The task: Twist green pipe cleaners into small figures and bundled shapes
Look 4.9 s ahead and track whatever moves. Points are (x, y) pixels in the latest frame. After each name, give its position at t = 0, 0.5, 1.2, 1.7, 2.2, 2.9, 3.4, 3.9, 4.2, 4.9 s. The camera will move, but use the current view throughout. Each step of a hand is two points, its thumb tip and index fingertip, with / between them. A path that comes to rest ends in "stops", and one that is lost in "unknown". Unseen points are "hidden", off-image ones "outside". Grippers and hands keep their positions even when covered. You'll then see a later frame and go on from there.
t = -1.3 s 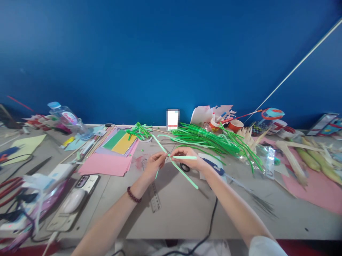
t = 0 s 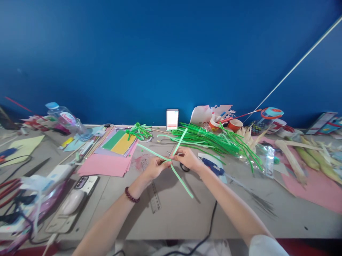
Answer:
light green twisted pipe cleaners: (170, 161) (173, 164) (172, 158) (171, 157) (173, 158) (171, 158) (171, 157) (170, 158) (172, 159) (167, 153)
left hand: (173, 165)/(171, 167) (176, 167)/(171, 172) (174, 160)/(177, 165) (172, 159)/(172, 167) (175, 161)/(177, 165) (172, 160)/(173, 168) (171, 157)/(173, 166) (171, 158)/(172, 166) (174, 160)/(173, 169) (170, 156)/(173, 159)
right hand: (170, 158)/(171, 158) (168, 164)/(168, 160) (169, 156)/(173, 156) (169, 153)/(173, 154) (172, 155)/(173, 154) (170, 154)/(171, 158) (172, 153)/(171, 154) (172, 157)/(169, 158) (172, 156)/(173, 159) (172, 152)/(170, 149)

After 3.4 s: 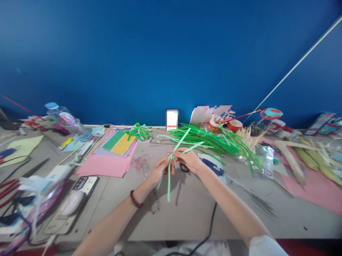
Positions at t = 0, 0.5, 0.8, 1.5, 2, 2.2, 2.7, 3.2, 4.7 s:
light green twisted pipe cleaners: (171, 157) (170, 158) (172, 159) (167, 154) (168, 154) (168, 154) (169, 152) (169, 153) (178, 152)
left hand: (171, 158)/(173, 166) (171, 159)/(172, 167) (174, 161)/(173, 169) (170, 157)/(173, 159) (166, 160)/(170, 155) (166, 160)/(169, 154) (164, 159)/(166, 160) (164, 158)/(167, 158) (182, 154)/(177, 158)

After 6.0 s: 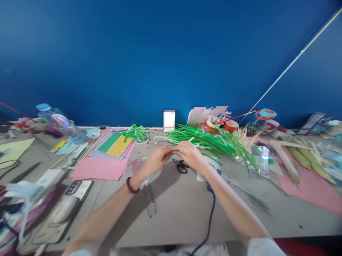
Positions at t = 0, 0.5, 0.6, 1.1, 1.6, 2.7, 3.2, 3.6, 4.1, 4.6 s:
left hand: (173, 153)/(175, 157) (173, 149)/(173, 153) (173, 149)/(174, 153) (173, 149)/(172, 155) (174, 153)/(174, 156) (172, 151)/(176, 150) (177, 153)/(178, 148) (176, 152)/(178, 149) (177, 154)/(178, 153) (177, 156)/(178, 158)

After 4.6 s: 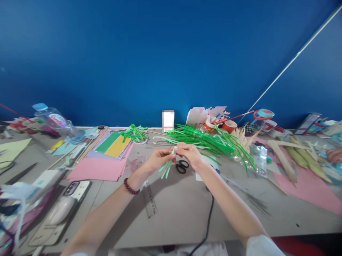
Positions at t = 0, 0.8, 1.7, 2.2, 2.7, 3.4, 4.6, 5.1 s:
left hand: (176, 156)/(177, 158) (175, 153)/(173, 152) (172, 151)/(172, 152) (170, 151)/(171, 153) (168, 152)/(171, 152) (172, 154)/(171, 158) (166, 155)/(166, 160) (162, 151)/(165, 153)
right hand: (174, 150)/(175, 155) (180, 142)/(179, 144) (174, 148)/(173, 146) (171, 152)/(174, 150) (175, 152)/(177, 153) (173, 153)/(173, 154) (181, 154)/(179, 152) (173, 154)/(172, 149)

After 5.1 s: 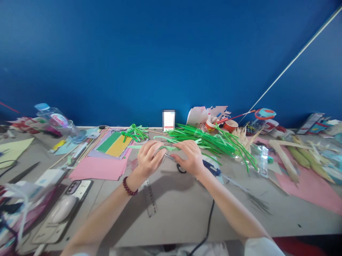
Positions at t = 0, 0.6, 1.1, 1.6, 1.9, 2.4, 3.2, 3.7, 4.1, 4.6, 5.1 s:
left hand: (162, 150)/(165, 152) (171, 150)/(172, 142) (174, 154)/(171, 146) (173, 152)/(171, 147) (171, 151)/(172, 148) (172, 153)/(173, 149) (172, 152)/(174, 149) (174, 151)/(172, 152) (176, 154)/(174, 153) (172, 149)/(169, 153) (175, 152)/(170, 157)
right hand: (173, 153)/(173, 148) (171, 152)/(174, 151) (171, 152)/(173, 153) (172, 151)/(173, 153) (171, 150)/(172, 152) (172, 149)/(171, 151) (175, 145)/(177, 148) (173, 148)/(175, 149) (172, 149)/(174, 151) (172, 148)/(174, 149) (173, 151)/(175, 151)

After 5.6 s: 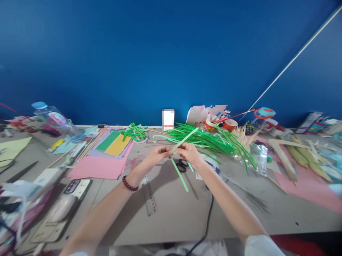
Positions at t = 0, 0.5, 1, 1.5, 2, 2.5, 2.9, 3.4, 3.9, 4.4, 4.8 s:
left hand: (175, 152)/(172, 155) (173, 151)/(173, 154) (173, 149)/(172, 158) (174, 151)/(172, 154) (171, 154)/(176, 145) (170, 152)/(170, 148) (169, 148)/(170, 148) (163, 142)/(166, 145) (163, 143)/(167, 144) (162, 148)/(161, 145) (170, 157)/(170, 148)
right hand: (173, 149)/(174, 149) (175, 145)/(175, 148) (177, 142)/(176, 146) (174, 145)/(174, 148) (172, 150)/(173, 152) (171, 157)/(167, 154) (170, 156)/(167, 157) (173, 150)/(176, 158) (175, 151)/(179, 159) (173, 155)/(174, 160) (172, 154)/(176, 160)

